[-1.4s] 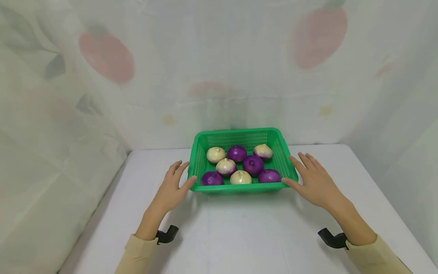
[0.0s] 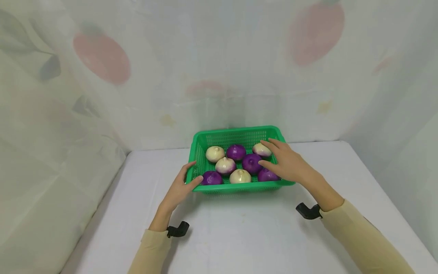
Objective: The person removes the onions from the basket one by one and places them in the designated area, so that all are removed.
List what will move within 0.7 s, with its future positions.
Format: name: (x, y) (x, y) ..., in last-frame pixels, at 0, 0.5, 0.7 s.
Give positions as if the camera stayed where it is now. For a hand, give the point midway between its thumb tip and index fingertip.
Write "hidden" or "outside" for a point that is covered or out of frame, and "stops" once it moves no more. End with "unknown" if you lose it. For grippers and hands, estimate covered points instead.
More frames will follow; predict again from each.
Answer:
right hand: (257, 153) (250, 149) (247, 150)

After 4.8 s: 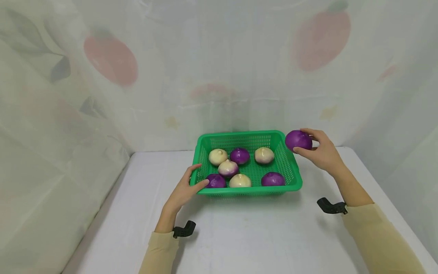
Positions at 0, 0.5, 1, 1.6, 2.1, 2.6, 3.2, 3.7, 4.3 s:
purple onion: (298, 142) (301, 144) (300, 152) (300, 155) stops
right hand: (294, 140) (298, 142) (296, 150) (297, 153) (299, 145) (291, 140) (272, 142) (254, 154) (239, 170)

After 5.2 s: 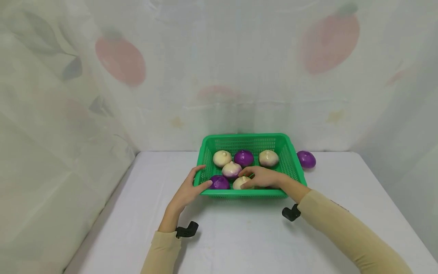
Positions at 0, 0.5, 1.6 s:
white onion: (243, 184) (243, 183) (264, 167)
right hand: (235, 183) (234, 183) (258, 163)

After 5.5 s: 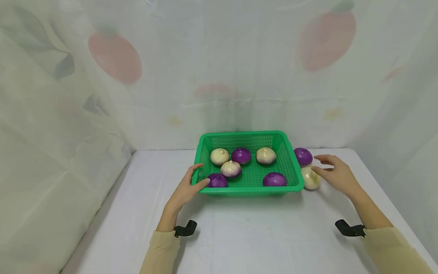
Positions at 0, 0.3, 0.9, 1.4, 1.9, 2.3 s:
right hand: (310, 163) (310, 158) (298, 151) (284, 144) (269, 141) (263, 145)

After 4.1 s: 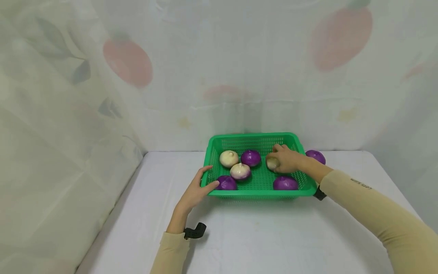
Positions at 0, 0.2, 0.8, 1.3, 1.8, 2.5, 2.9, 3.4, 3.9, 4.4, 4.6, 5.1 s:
white onion with purple base: (275, 162) (274, 162) (274, 162) (277, 163) (283, 161) (306, 148) (323, 145) (337, 150) (337, 156) (335, 161) stops
right hand: (266, 166) (266, 166) (266, 166) (270, 167) (276, 164) (301, 152) (317, 149) (329, 153) (330, 157) (329, 162) (330, 161) (331, 153)

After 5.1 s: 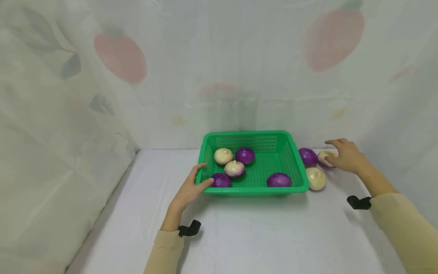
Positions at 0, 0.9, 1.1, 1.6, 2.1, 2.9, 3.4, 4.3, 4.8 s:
purple onion: (279, 180) (279, 180) (279, 180) (279, 180) (279, 180) (279, 180) (275, 178) (270, 175) (271, 169)
right hand: (323, 151) (304, 143) (299, 146) (286, 154) (278, 163) (270, 177) (267, 179) (260, 178) (262, 172)

